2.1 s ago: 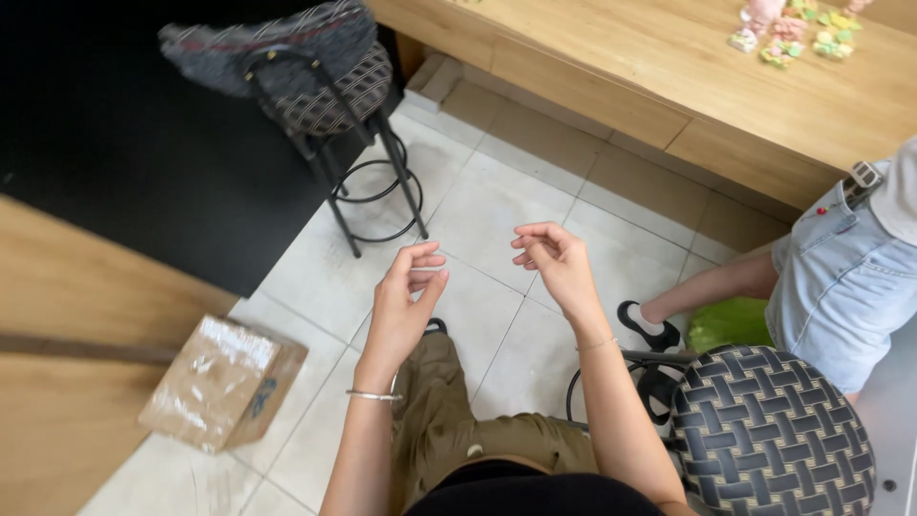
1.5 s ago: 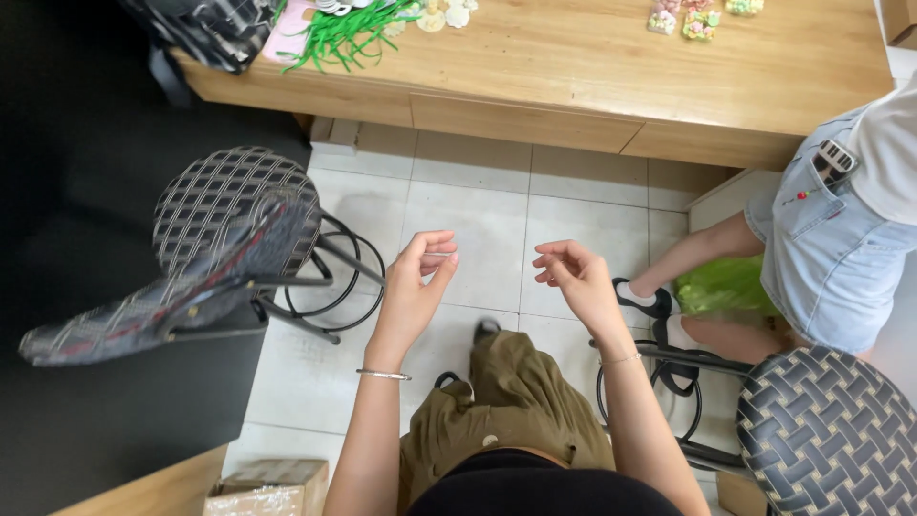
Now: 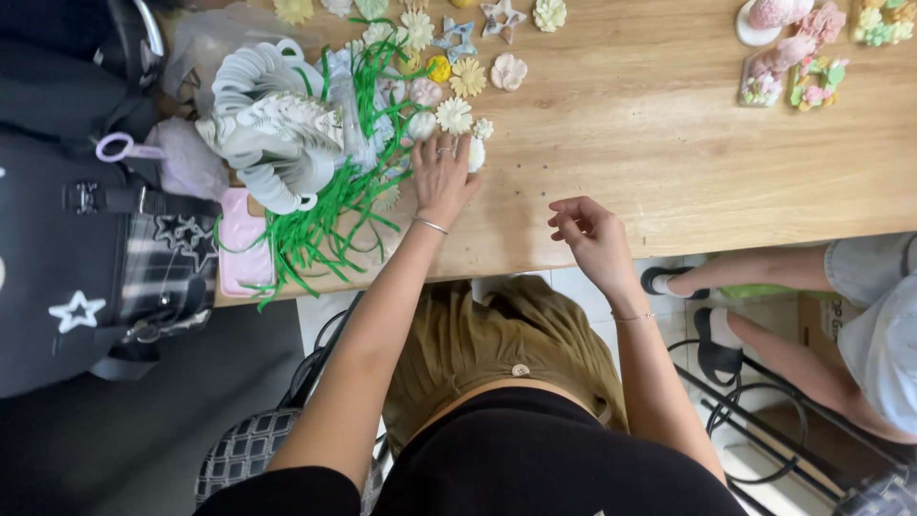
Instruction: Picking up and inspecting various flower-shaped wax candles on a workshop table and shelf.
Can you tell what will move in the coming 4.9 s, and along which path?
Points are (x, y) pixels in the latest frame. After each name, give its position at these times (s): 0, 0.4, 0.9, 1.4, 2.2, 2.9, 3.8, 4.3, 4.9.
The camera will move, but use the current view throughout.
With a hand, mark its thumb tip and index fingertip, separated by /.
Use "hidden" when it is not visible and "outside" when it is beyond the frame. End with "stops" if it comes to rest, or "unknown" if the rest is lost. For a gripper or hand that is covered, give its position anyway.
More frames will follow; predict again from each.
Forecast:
white rose candle with yellow center: (473, 153) (472, 153) (519, 89) (613, 48) (653, 53) (630, 74) (565, 80) (604, 116) (579, 150)
left hand: (477, 177)/(465, 134) (480, 171)/(463, 137) (526, 125)/(504, 49) (613, 96)/outside (625, 105)/(608, 29) (608, 109)/(592, 50) (474, 38)/(574, 17) (566, 82)/(599, 33) (567, 162)/(564, 94)
right hand: (561, 217)/(553, 210) (550, 211)/(544, 200) (573, 102)/(534, 92) (681, 36)/(611, 8) (696, 74)/outside (660, 57)/(644, 49) (554, 146)/(566, 104) (688, 80)/(614, 32) (663, 104)/(588, 51)

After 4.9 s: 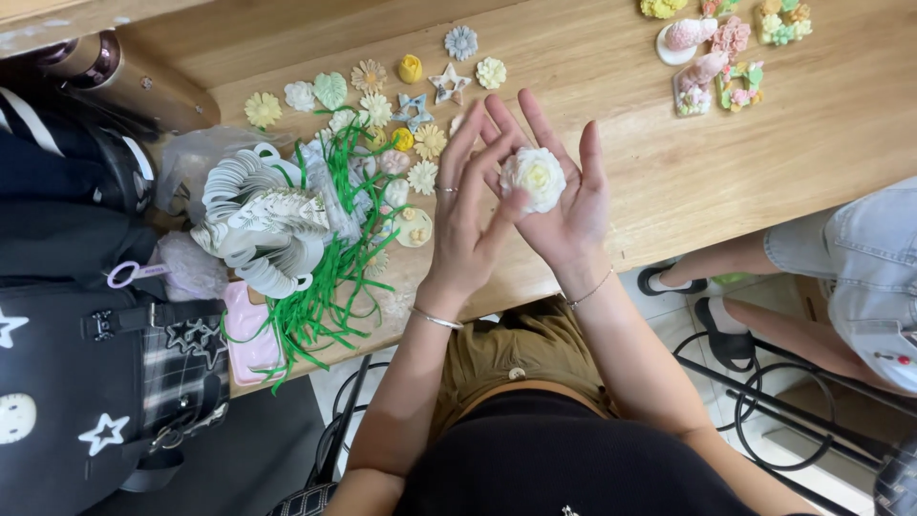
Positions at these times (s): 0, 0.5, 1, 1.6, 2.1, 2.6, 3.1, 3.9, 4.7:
white rose candle with yellow center: (533, 179) (518, 192) (593, 193) (575, 436) outside outside outside outside outside
left hand: (526, 191)/(509, 134) (543, 225)/(505, 154) (625, 213)/(578, 165) (616, 425)/(562, 470) outside outside outside outside outside
right hand: (599, 124)/(524, 93) (582, 122)/(485, 111) (635, 137)/(555, 153) (552, 371)/(519, 441) outside outside outside outside outside

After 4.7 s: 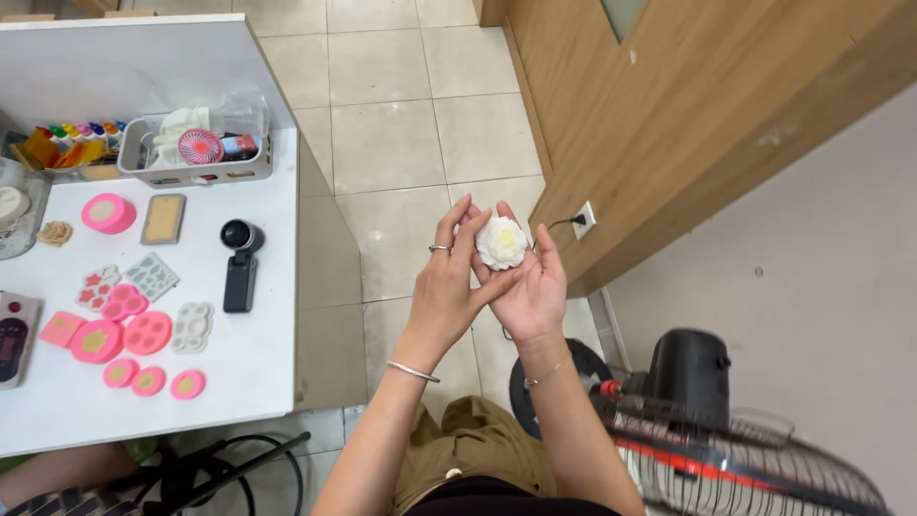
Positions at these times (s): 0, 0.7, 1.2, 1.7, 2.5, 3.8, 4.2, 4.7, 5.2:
white rose candle with yellow center: (502, 242) outside outside outside outside outside outside outside outside
left hand: (518, 272)/(486, 214) (484, 29)/outside outside outside outside outside outside outside outside
right hand: (542, 228)/(498, 202) (499, 10)/outside outside outside outside outside outside outside outside

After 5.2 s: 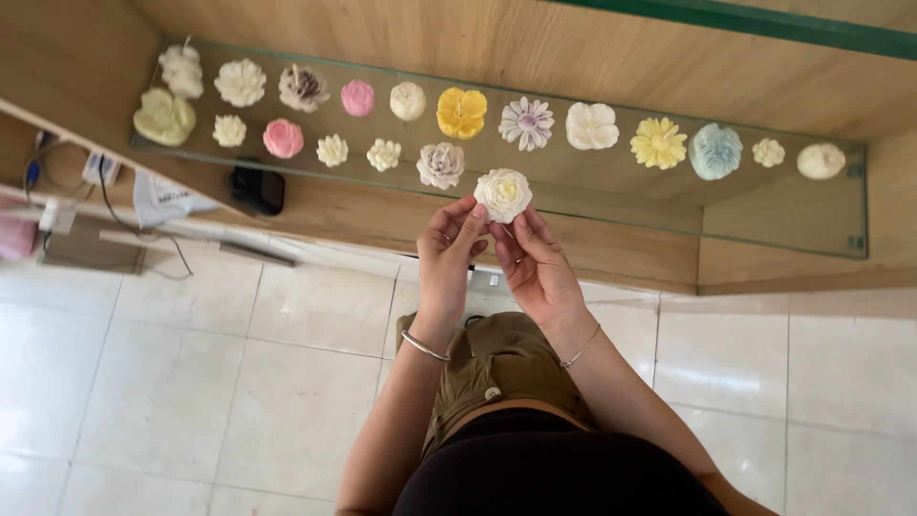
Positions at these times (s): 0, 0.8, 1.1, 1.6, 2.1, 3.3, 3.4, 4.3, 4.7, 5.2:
white rose candle with yellow center: (503, 193) (496, 172) (496, 172) (496, 172) hidden hidden hidden hidden hidden hidden
left hand: (476, 211)/(478, 200) (473, 218)/(479, 228) (474, 232)/(476, 242) (612, 373)/(610, 369) outside outside outside outside outside outside
right hand: (524, 222)/(520, 204) (526, 228)/(510, 214) (537, 256)/(520, 224) (674, 461)/(677, 429) outside outside outside outside outside outside

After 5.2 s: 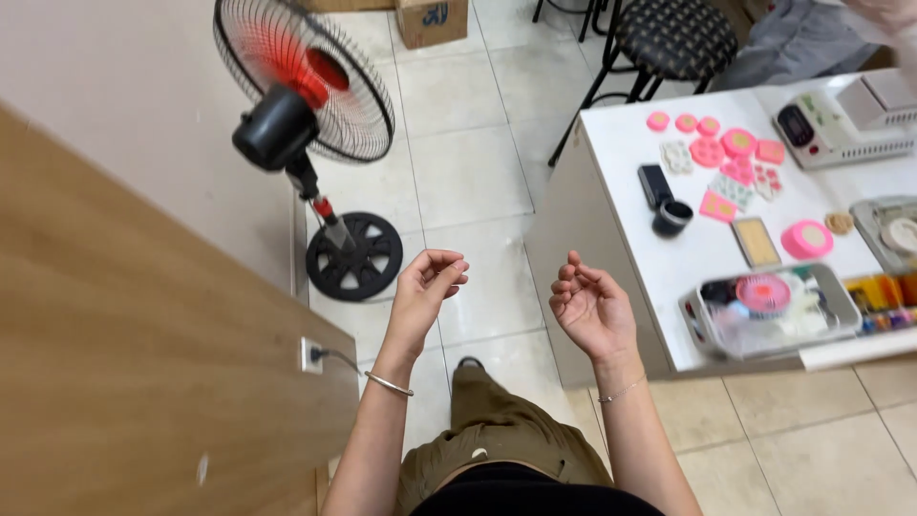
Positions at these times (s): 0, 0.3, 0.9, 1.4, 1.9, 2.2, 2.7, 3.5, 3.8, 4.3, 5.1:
left hand: (459, 265)/(461, 261) (487, 160)/(488, 160) outside outside outside outside outside outside outside outside outside
right hand: (584, 269)/(575, 257) (577, 156)/(571, 146) (564, 8)/outside outside outside outside outside outside outside outside outside

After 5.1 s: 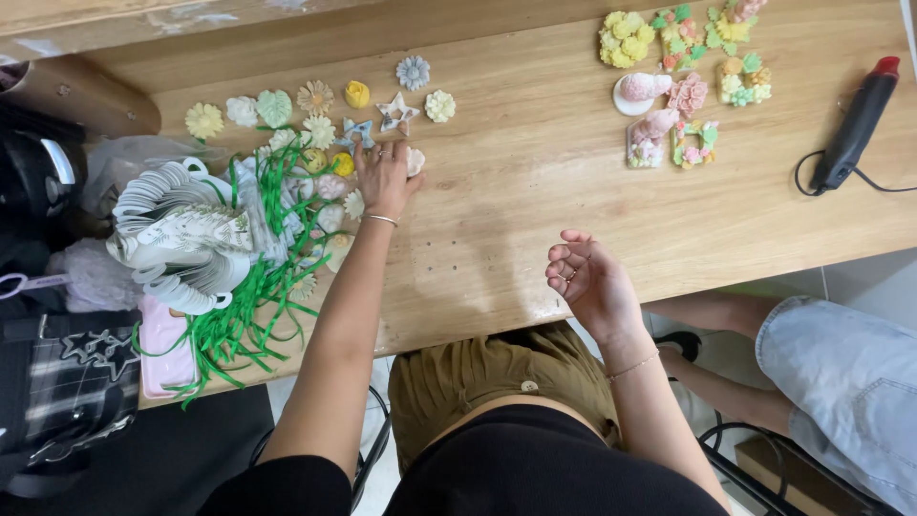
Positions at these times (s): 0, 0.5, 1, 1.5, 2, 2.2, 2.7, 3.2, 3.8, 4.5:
pale pink blossom candle: (411, 161) (488, 153) (541, 184) (568, 185) (535, 171) (548, 168) (569, 185) (564, 193) (569, 199) (561, 220)
left hand: (421, 177)/(401, 140) (513, 176)/(471, 119) (569, 220)/(533, 155) (610, 212)/(558, 143) (548, 159)/(519, 150) (558, 179)/(529, 165) (591, 209)/(540, 179) (590, 216)/(534, 177) (591, 243)/(546, 143) (570, 259)/(582, 171)
right hand: (581, 242)/(568, 237) (578, 194)/(547, 163) (607, 171)/(540, 141) (614, 180)/(524, 171) (636, 190)/(548, 184) (637, 189)/(561, 161) (657, 195)/(591, 146) (708, 152)/(663, 101) (608, 168)/(543, 149) (602, 175)/(529, 190)

